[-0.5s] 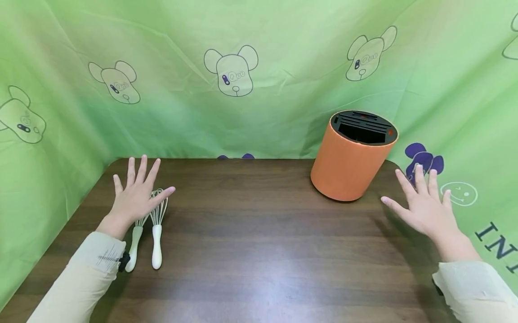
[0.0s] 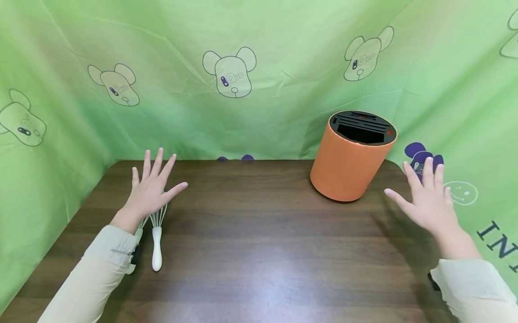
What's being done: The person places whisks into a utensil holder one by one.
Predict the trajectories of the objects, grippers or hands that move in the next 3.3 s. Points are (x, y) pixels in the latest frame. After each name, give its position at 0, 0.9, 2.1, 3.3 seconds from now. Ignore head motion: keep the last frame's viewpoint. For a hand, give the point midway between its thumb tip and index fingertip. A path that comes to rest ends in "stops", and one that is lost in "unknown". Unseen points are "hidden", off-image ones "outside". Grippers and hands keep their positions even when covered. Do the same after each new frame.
left hand: (194, 169) (230, 154) (276, 138) (343, 132)
right hand: (410, 176) (410, 159) (396, 144) (390, 148)

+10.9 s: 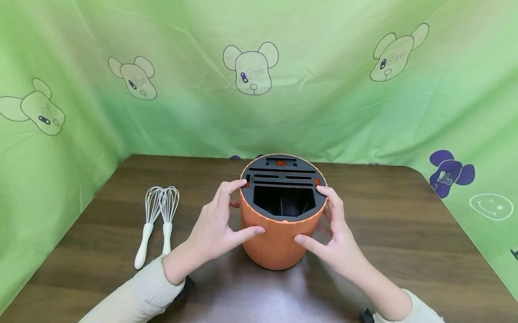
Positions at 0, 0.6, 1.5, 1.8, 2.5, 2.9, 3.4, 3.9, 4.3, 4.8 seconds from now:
left hand: (268, 204) (266, 205) (258, 198) (250, 198) (228, 198) (204, 196) (187, 199) (182, 208) (180, 218) (183, 229)
right hand: (321, 211) (326, 204) (316, 201) stops

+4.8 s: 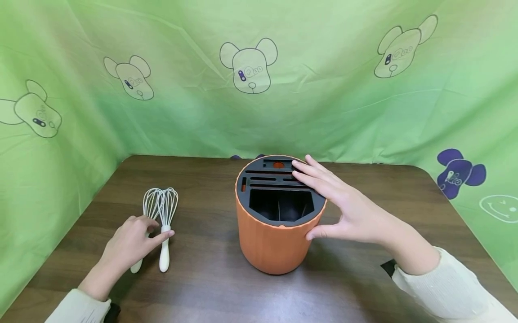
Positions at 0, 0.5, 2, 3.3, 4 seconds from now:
white wire whisk: (166, 228) (165, 228) (165, 228) (172, 218) (181, 216)
left hand: (181, 232) (183, 239) (180, 236) (187, 222) (196, 221)

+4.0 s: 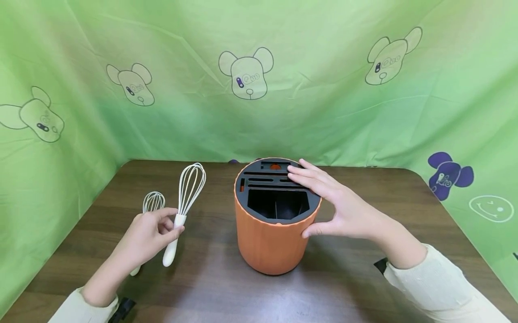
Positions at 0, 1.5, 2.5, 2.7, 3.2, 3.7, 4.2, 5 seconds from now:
white wire whisk: (181, 216) (205, 206) (211, 178) (211, 171) (217, 159) (229, 153) (243, 154) (274, 165)
left hand: (196, 222) (220, 214) (229, 185) (228, 179) (235, 168) (247, 161) (262, 162) (291, 173)

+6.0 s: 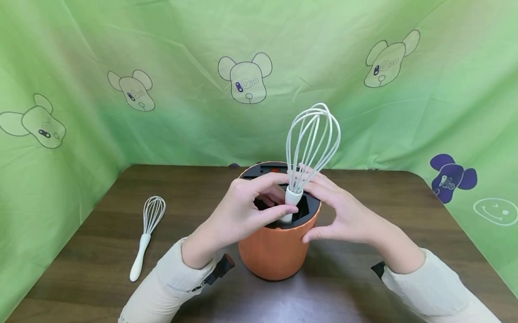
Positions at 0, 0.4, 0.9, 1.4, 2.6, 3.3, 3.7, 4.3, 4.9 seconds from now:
white wire whisk: (295, 192) (297, 201) (297, 208) (293, 215) (297, 211) stops
left hand: (311, 199) (313, 207) (310, 214) (308, 216) (302, 214) (286, 217) (274, 218) (249, 205) (216, 198)

